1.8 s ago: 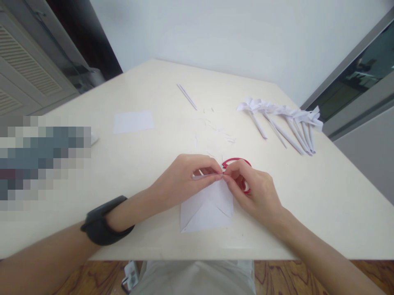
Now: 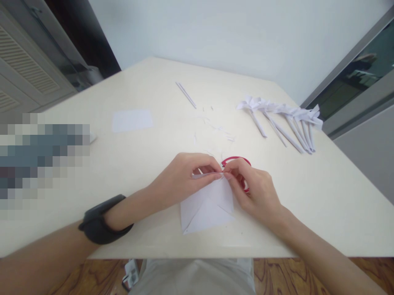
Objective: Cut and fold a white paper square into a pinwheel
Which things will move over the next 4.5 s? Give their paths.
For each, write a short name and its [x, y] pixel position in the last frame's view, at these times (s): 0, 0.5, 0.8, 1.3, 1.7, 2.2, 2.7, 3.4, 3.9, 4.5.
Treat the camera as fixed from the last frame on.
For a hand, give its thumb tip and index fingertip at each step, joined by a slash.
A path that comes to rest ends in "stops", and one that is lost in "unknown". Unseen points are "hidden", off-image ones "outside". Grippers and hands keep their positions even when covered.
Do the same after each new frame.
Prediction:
right hand: [229, 177]/[225, 177] [228, 176]/[225, 176] [229, 175]/[226, 174] [227, 174]/[227, 175] [228, 173]/[225, 173] [224, 176]/[226, 179] [225, 174]/[225, 178] [219, 182]/[224, 178] [221, 177]/[225, 178] [225, 176]/[226, 180]

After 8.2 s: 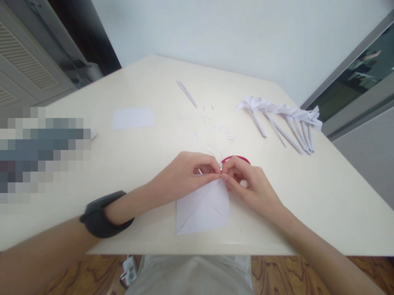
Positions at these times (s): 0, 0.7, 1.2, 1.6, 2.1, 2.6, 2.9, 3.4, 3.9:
white paper square with diagonal slits: [203, 200] [210, 201] [211, 202] [210, 203] [211, 203] [211, 202] [211, 201] stops
left hand: [220, 175]/[221, 179] [223, 173]/[221, 177] [223, 173]/[223, 176] [222, 173]/[223, 177] [221, 174]/[223, 178] [221, 171]/[222, 175] [222, 168]/[222, 172] stops
right hand: [225, 177]/[226, 180] [226, 176]/[227, 175] [227, 179]/[225, 175] [229, 178]/[225, 177] [231, 178]/[225, 179] [233, 179]/[222, 174] [236, 178]/[220, 173] [239, 177]/[221, 169] [239, 177]/[220, 169]

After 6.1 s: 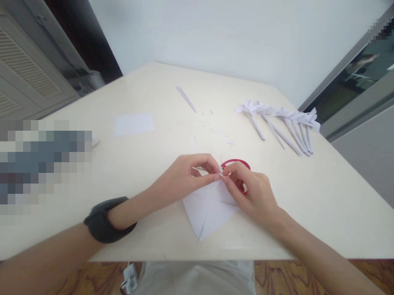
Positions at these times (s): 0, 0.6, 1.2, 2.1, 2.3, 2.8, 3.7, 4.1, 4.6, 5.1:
right hand: [226, 179]/[226, 180] [225, 175]/[227, 181] [225, 175]/[229, 184] [226, 171]/[232, 183] [229, 169]/[226, 178] [223, 176]/[226, 179] [224, 177]/[225, 180] [225, 175]/[227, 184] [224, 180]/[228, 184] [224, 179]/[229, 183]

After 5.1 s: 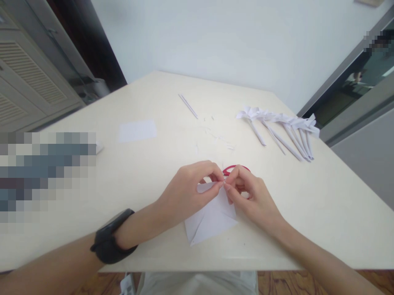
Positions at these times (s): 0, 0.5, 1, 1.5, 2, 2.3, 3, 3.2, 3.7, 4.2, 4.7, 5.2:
white paper square with diagonal slits: [209, 208] [208, 216] [204, 239] [207, 236] [204, 233] [204, 233] [201, 235] [200, 229] [206, 220] [206, 216] [204, 199] [195, 196]
left hand: [219, 183]/[224, 186] [223, 185]/[227, 189] [227, 192]/[223, 193] [227, 187]/[224, 192] [223, 187]/[227, 191] [225, 186]/[229, 193] [226, 187]/[232, 192] [229, 188]/[231, 189] [227, 185]/[229, 188] [226, 186]/[230, 186] [220, 182]/[228, 186] [213, 164]/[213, 169]
right hand: [226, 186]/[231, 191] [228, 184]/[233, 190] [227, 195]/[229, 191] [231, 191]/[230, 197] [229, 191]/[233, 188] [229, 192]/[234, 190] [231, 192]/[233, 193] [230, 190]/[233, 190] [230, 188]/[231, 186] [231, 188]/[231, 187] [230, 187]/[231, 186] [231, 183]/[226, 177]

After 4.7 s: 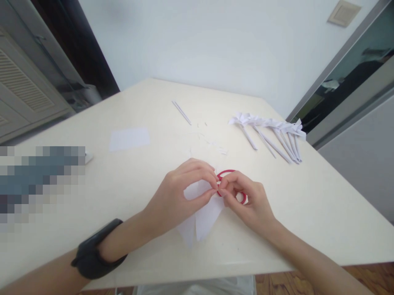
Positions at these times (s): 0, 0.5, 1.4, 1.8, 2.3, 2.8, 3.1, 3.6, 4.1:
white paper square with diagonal slits: [197, 205] [188, 203] [185, 200] [188, 202] [188, 204] [186, 203] [187, 201] [187, 200] [201, 221]
left hand: [212, 188]/[219, 191] [205, 171]/[205, 175] [205, 171]/[204, 175] [208, 173]/[208, 176] [207, 173]/[206, 176] [207, 173]/[207, 177] [209, 172]/[210, 175] [211, 176]/[210, 180] [214, 185]/[212, 188]
right hand: [223, 193]/[223, 191] [224, 188]/[219, 182] [219, 188]/[230, 179] [216, 194]/[227, 181] [216, 193]/[227, 180] [217, 193]/[227, 181] [219, 194]/[230, 184] [230, 183]/[230, 176] [232, 194]/[225, 185]

